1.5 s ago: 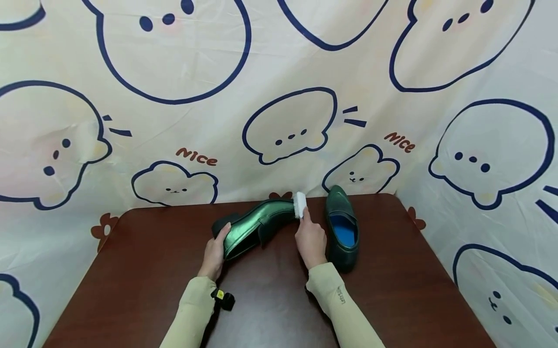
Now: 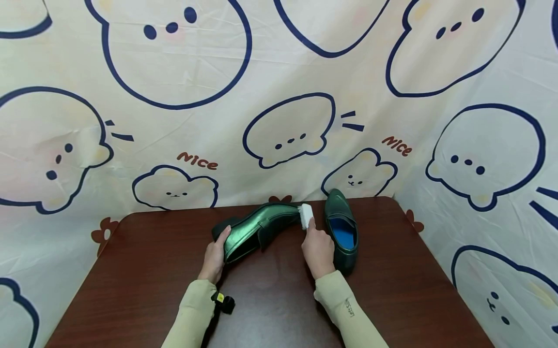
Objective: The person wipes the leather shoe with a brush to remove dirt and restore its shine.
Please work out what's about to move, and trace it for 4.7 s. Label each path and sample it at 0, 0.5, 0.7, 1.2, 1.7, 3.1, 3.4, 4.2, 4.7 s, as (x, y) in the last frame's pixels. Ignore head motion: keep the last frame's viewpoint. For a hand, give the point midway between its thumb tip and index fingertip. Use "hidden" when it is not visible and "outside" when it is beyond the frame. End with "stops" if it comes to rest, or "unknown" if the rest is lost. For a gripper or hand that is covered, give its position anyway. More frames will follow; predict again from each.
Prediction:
white and blue shoe brush: (309, 224) (308, 224) (311, 224) (304, 222) (310, 224) (377, 212) (379, 221) (378, 235) (376, 223)
right hand: (304, 224) (302, 226) (304, 225) (300, 223) (305, 224) (373, 212) (376, 221) (374, 233) (365, 213)

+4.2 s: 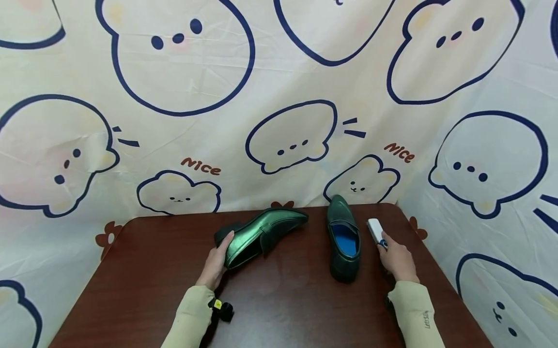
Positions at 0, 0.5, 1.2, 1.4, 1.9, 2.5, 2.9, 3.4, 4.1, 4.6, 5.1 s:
green leather loafer: (258, 235) (258, 235) (258, 236) (258, 236) (254, 233) (227, 238) (197, 243) (179, 254) (162, 257) stops
white and blue shoe brush: (381, 241) (378, 228) (382, 246) stops
left hand: (229, 239) (224, 243) (224, 252) (227, 253) (227, 249) (186, 247) (161, 257) (144, 270) (124, 275) (130, 270) (204, 261)
right hand: (376, 239) (367, 219) (262, 244) (261, 247) (257, 242) (224, 236) (204, 248) (182, 262) (169, 271) (181, 264) (247, 235)

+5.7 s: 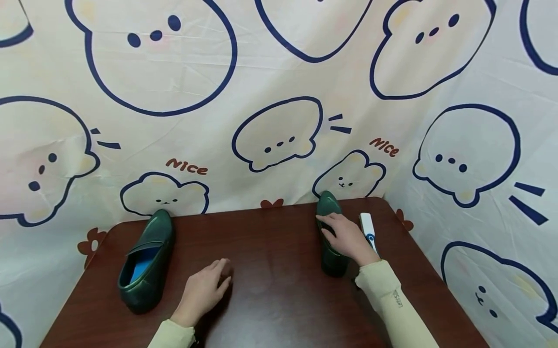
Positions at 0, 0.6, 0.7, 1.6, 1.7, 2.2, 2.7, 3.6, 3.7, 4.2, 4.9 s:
green leather loafer: (331, 234) (331, 234) (331, 234) (333, 232) (333, 232) (329, 232) (306, 234) (285, 238) (285, 239) (281, 240) (270, 237)
left hand: (225, 272) (269, 259) (284, 256) (338, 257) (338, 257) (328, 253) (287, 252) (252, 252) (252, 251) (247, 246) (238, 240)
right hand: (313, 224) (364, 223) (370, 228) (366, 243) stops

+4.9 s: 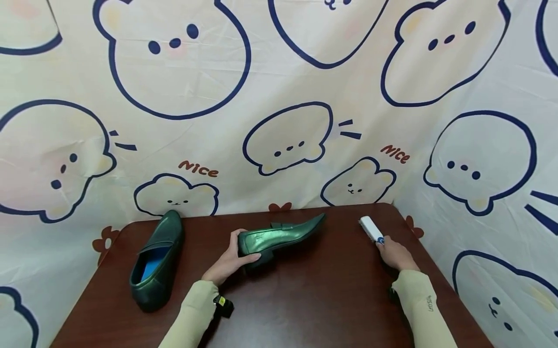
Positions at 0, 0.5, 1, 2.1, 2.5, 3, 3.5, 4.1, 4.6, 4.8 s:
white and blue shoe brush: (378, 239) (341, 221) (261, 248) (266, 245) (257, 256) (275, 247) (262, 254) (284, 238) (263, 254) (276, 248)
right hand: (376, 245) (335, 229) (259, 255) (265, 252) (255, 262) (272, 253) (262, 259) (280, 245) (262, 261) (275, 255)

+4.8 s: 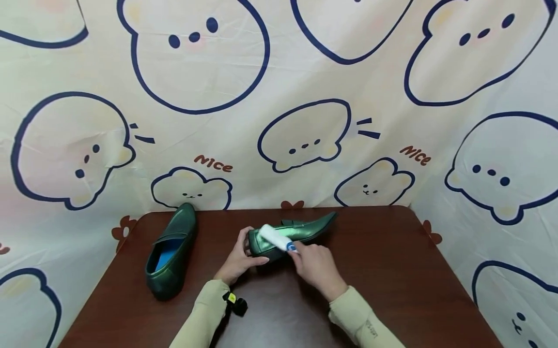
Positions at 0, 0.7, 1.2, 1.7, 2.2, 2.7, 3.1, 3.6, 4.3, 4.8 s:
white and blue shoe brush: (288, 246) (291, 247) (309, 243) (293, 249) (309, 241) (293, 248) (319, 238) (327, 234) (304, 243) (326, 233)
left hand: (255, 242) (255, 236) (256, 236) (256, 236) (255, 235) (255, 235) (255, 236) (267, 230) stops
right hand: (286, 253) (288, 255) (306, 252) (295, 258) (310, 250) (293, 256) (316, 247) (324, 242) (303, 252) (322, 242)

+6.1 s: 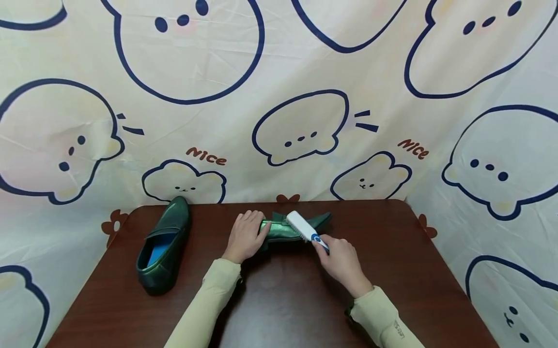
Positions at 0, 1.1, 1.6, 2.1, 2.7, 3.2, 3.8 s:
white and blue shoe brush: (313, 237) (312, 244) (328, 234) (329, 237) (326, 244) (313, 246) (334, 238)
right hand: (310, 243) (309, 246) (324, 238) (324, 242) (324, 248) (311, 250) (330, 243)

